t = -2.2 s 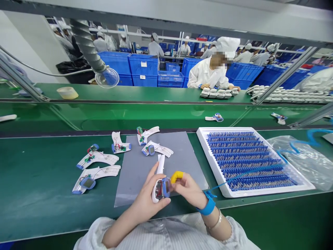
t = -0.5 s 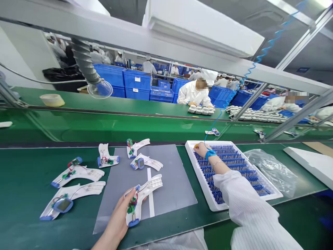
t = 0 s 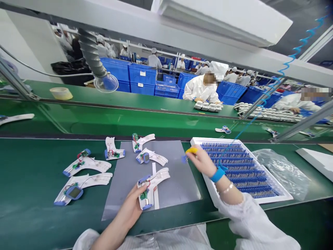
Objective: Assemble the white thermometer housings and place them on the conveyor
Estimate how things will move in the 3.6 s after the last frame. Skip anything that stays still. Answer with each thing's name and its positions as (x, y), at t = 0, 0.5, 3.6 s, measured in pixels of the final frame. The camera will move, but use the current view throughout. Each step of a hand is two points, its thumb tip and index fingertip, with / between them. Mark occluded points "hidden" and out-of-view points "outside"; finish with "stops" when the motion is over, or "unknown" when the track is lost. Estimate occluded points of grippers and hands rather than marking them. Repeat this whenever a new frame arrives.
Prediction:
white thermometer housing with blue display: (150, 187) (152, 196) (174, 126)
small blue trigger piece: (185, 158) (162, 199) hidden
left hand: (148, 184)/(149, 179) (159, 195)/(157, 183) (157, 185)/(157, 184)
right hand: (188, 153)/(187, 155) (162, 188)/(161, 190) (154, 148)/(153, 145)

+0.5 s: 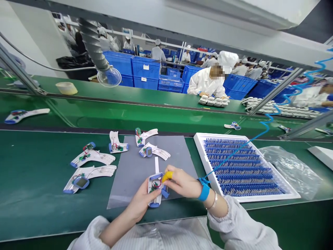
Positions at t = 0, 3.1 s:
white thermometer housing with blue display: (155, 189) (178, 121)
left hand: (162, 188)/(160, 177) (160, 178)/(159, 178)
right hand: (165, 181)/(164, 184) (157, 143)/(156, 140)

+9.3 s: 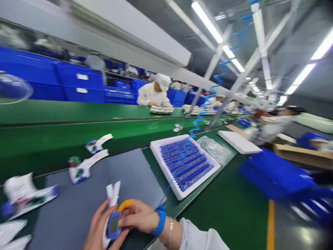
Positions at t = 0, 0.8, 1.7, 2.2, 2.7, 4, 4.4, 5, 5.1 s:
white thermometer housing with blue display: (112, 219) (21, 239) (83, 165) (130, 135) stops
white thermometer housing with circuit board: (98, 144) (98, 144) (98, 144) (98, 144) (108, 140) (76, 219) (58, 232) (22, 249) outside
left hand: (119, 225)/(115, 207) (115, 221)/(109, 202) (115, 213)/(104, 193) unknown
right hand: (115, 233)/(115, 221) (114, 214)/(110, 212) (123, 173)/(123, 172) (127, 141)/(130, 139) (122, 148)/(124, 145) (161, 155)/(160, 152) (155, 138)/(157, 142) (112, 202)/(113, 207) (111, 201)/(112, 206)

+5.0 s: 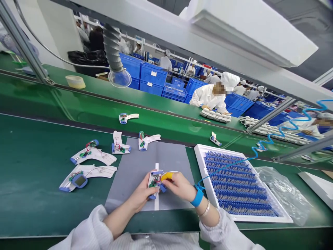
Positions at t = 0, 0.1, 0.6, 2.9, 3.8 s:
white thermometer housing with circuit board: (157, 181) (155, 182) (153, 178) (139, 150) (153, 172)
small blue trigger piece: (163, 187) (162, 187) (160, 180) hidden hidden
left hand: (158, 188)/(158, 171) (159, 184)/(157, 170) (158, 179)/(155, 171) (144, 161)/(146, 158) (154, 177)/(152, 170)
right hand: (163, 180)/(161, 185) (162, 180)/(161, 184) (161, 184)/(158, 178) (148, 165)/(144, 163) (200, 143)/(200, 141)

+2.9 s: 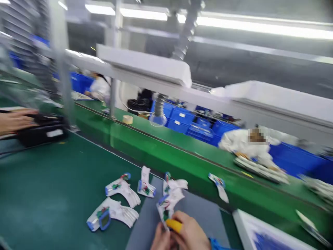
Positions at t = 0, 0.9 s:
white thermometer housing with circuit board: (169, 205) (178, 246)
left hand: (168, 220)/(170, 214) outside/(175, 239)
right hand: (173, 229)/(167, 223) (244, 215)/(242, 211)

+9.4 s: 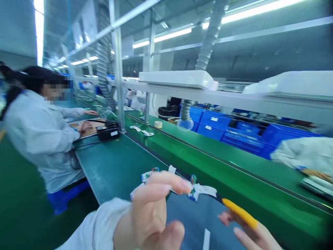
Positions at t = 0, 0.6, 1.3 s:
white thermometer housing with circuit board: (200, 190) (197, 201) (199, 241)

